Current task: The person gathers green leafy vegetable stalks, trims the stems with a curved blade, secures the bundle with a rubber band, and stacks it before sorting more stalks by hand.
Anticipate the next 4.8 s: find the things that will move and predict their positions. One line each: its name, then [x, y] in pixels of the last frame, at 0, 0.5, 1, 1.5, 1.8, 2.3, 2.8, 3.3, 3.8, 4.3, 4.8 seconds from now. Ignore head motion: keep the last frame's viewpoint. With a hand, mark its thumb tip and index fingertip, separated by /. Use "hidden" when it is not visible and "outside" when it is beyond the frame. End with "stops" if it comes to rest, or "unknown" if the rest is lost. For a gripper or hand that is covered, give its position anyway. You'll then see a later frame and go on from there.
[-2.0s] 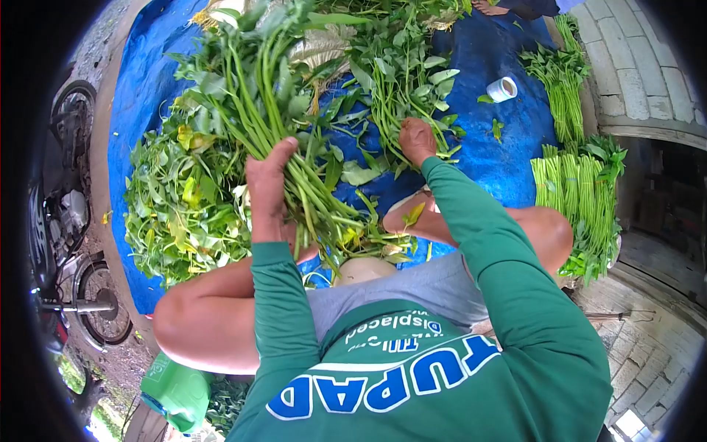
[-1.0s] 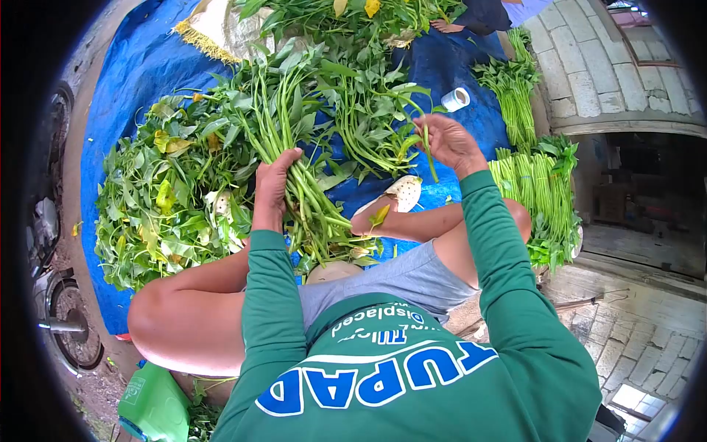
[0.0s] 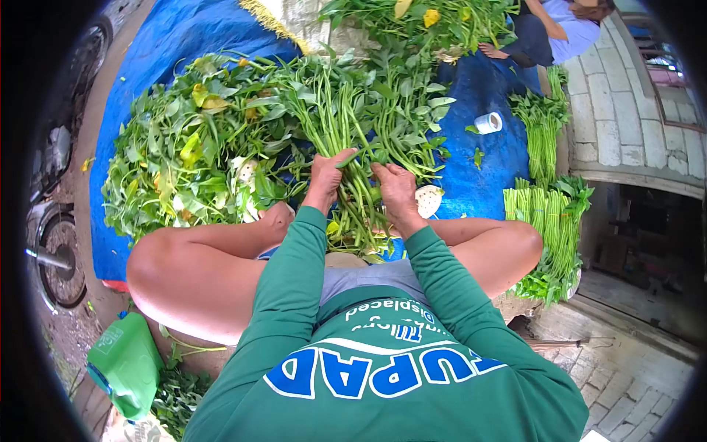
bunch of water spinach: [336, 138] [333, 151] [323, 106] [334, 133] [306, 116] [297, 118] [313, 111] [317, 106] [314, 115] [324, 124] [334, 157]
single water spinach stalk: hidden hidden hidden hidden hidden hidden [392, 119] [401, 99] [458, 92] [400, 101] [348, 155]
left hand: [354, 149]/[352, 152] [350, 168]/[346, 172] [332, 144]/[304, 134] [358, 158]/[352, 161] [327, 127]/[322, 133] [303, 120]/[299, 129] [330, 128]/[326, 135] [338, 122]/[332, 127] [336, 135]/[331, 138] [344, 144]/[338, 144] [349, 164]/[350, 168]
right hand: [373, 164]/[372, 171] [345, 183]/[345, 190] [379, 217]/[391, 222] [370, 66]/[357, 72] [383, 160]/[379, 126] [371, 235]/[372, 228] [389, 150]/[392, 147] [413, 126]/[410, 124] [473, 128]/[463, 124] [411, 155]/[410, 147] [359, 188]/[356, 191]

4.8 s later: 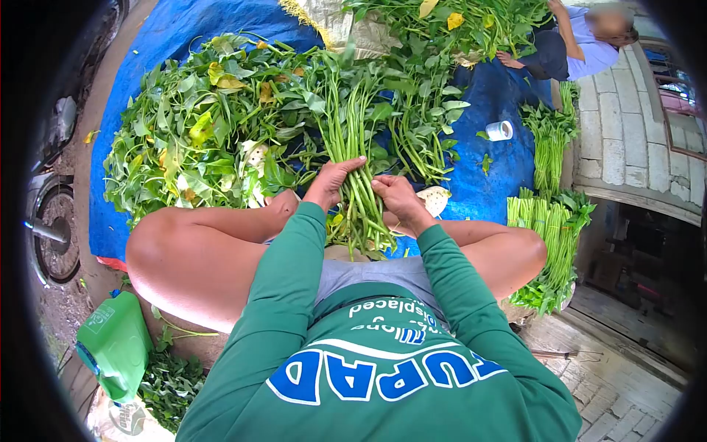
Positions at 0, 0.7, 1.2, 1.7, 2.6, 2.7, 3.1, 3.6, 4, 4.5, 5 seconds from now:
bunch of water spinach: [349, 149] [331, 108] [343, 112] [342, 123] [344, 143] [343, 146] [341, 137] [311, 60] [400, 36] [434, 31] outside
single water spinach stalk: hidden hidden [406, 120] [438, 107] [361, 140] hidden hidden hidden hidden hidden hidden
left hand: [364, 158]/[364, 162] [353, 125]/[348, 123] [363, 133]/[356, 129] [360, 141]/[357, 144] [358, 149]/[360, 155] [356, 153]/[358, 156] [357, 144]/[354, 147] [331, 66]/[337, 72] [389, 39]/[387, 41] [406, 36]/[400, 40] outside
right hand: [371, 183]/[367, 186] [393, 151]/[404, 148] [397, 154]/[404, 152] [450, 128]/[448, 128] [369, 167]/[367, 172] [366, 173]/[365, 176] [374, 192]/[373, 185] [397, 230]/[396, 228] [441, 168]/[440, 162] [455, 193]/[455, 184] [455, 280]/[452, 239]

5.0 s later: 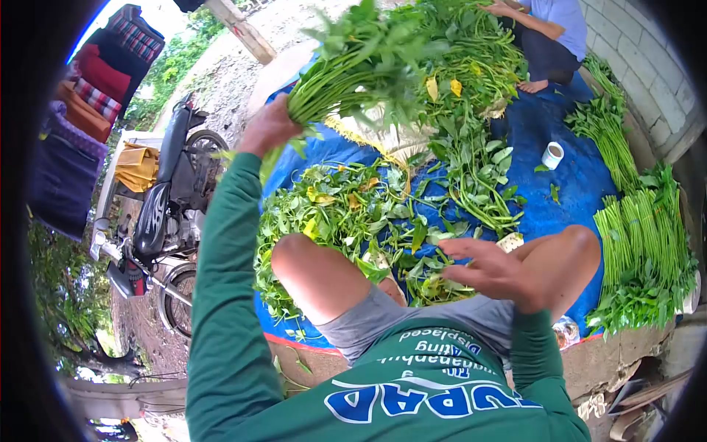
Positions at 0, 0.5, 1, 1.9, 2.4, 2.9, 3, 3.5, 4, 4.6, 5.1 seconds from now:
bunch of water spinach: [345, 83] [337, 121] [388, 105] [456, 209] [421, 233] [419, 259] [419, 247] [412, 253] [427, 252] [433, 265] [420, 266]
left hand: [302, 123]/[291, 109] [291, 134]/[293, 117] [334, 107]/[340, 91] [410, 223]/[413, 214] [410, 268]/[398, 230] [383, 253]/[389, 232] [382, 256]/[388, 239] [392, 246]/[385, 237] [446, 209]/[428, 232] [437, 258]/[420, 264] [439, 261]/[440, 265]
right hand: [450, 275]/[444, 245] [587, 265]/[589, 251] [432, 102]/[429, 95] [417, 209]/[429, 210] [426, 251]/[430, 224] [429, 289]/[425, 260] [386, 277]/[376, 237] [417, 264]/[411, 253] [414, 264]/[414, 255] [431, 253]/[432, 231] [433, 297]/[435, 267]

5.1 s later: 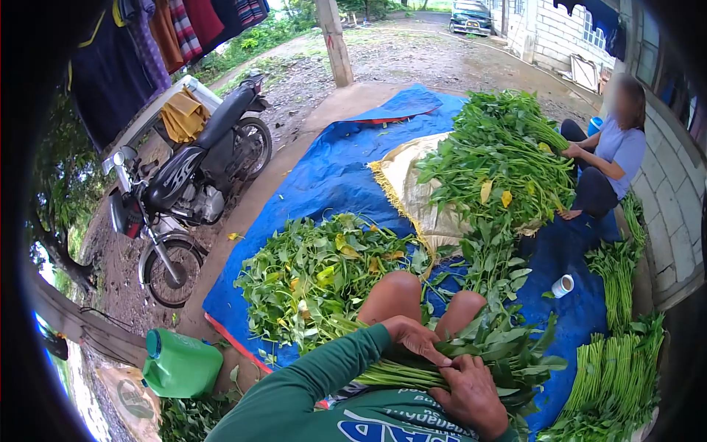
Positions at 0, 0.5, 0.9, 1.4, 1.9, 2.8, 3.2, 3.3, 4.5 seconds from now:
bunch of water spinach: [431, 362] [450, 374] [455, 375] [465, 381] [467, 372] [445, 346] [442, 355] stops
left hand: [450, 364]/[443, 363] [444, 363]/[448, 363] [458, 362]/[446, 363] [449, 370]/[453, 371] [442, 359]/[446, 361] [444, 331]/[451, 320] [434, 343]/[465, 322] [434, 346]/[471, 323] [419, 343]/[434, 316]
right hand: [435, 392]/[445, 369] [446, 391]/[451, 368] [455, 395]/[455, 376] [456, 391]/[458, 384] [454, 384]/[455, 374] [443, 371]/[444, 350] [446, 393]/[436, 376] [452, 397]/[441, 378] [449, 349]/[451, 326]

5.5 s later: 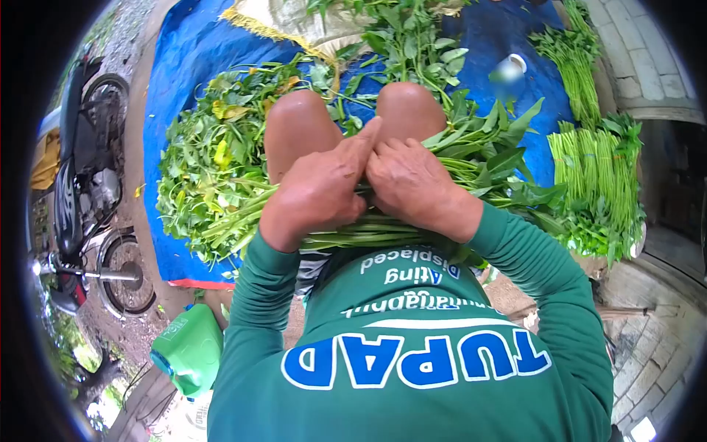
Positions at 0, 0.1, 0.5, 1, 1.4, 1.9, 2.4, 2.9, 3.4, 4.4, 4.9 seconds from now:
bunch of water spinach: [392, 199] [393, 196] [411, 197] [406, 196] [398, 204] [399, 219] [368, 220] [381, 182] [362, 142] [362, 241] [356, 221]
left hand: [355, 194]/[374, 121] [351, 194]/[370, 122] [376, 194]/[380, 160] [360, 198]/[372, 170] [388, 241]/[391, 190] [389, 252]/[396, 204] [296, 249]/[288, 210] [274, 189]/[293, 147] [327, 226]/[300, 173] [416, 221]/[401, 201] [410, 218]/[392, 188]
right hand: [380, 187]/[378, 168] [381, 190]/[382, 163] [405, 181]/[398, 160] [465, 169]/[441, 132] [485, 197]/[475, 171] [371, 169]/[364, 134] [331, 248]/[318, 211] [336, 191]/[329, 151] [359, 163]/[350, 106] [474, 259]/[462, 236] [454, 191]/[458, 186]

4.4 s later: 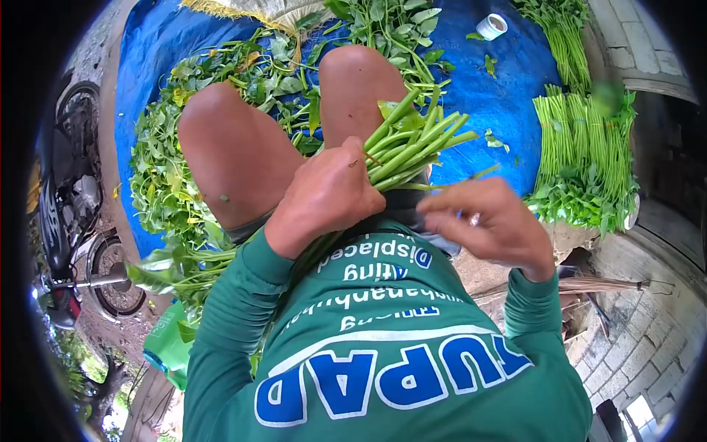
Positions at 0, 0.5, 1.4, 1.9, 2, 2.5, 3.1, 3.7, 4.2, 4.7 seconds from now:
bunch of water spinach: [309, 221] [299, 200] [311, 196] [278, 173] [279, 169] [268, 166] [285, 156] [184, 209] [171, 214] [185, 192]
left hand: [370, 194]/[352, 172] [364, 191]/[341, 159] [364, 183]/[377, 151] [297, 146]/[326, 100] [288, 143]/[319, 102] [280, 136]/[306, 105] [339, 150]/[316, 93] [174, 195]/[204, 125] [152, 176]/[182, 123] [181, 174]/[201, 117]
right hand: [438, 238]/[423, 210] [412, 157]/[417, 151] [390, 166]/[362, 95] [383, 149]/[385, 151] [334, 133]/[332, 138] [312, 102]/[309, 101] [294, 55]/[282, 45] [223, 79]/[223, 66] [205, 188]/[200, 174] [227, 90]/[216, 43]

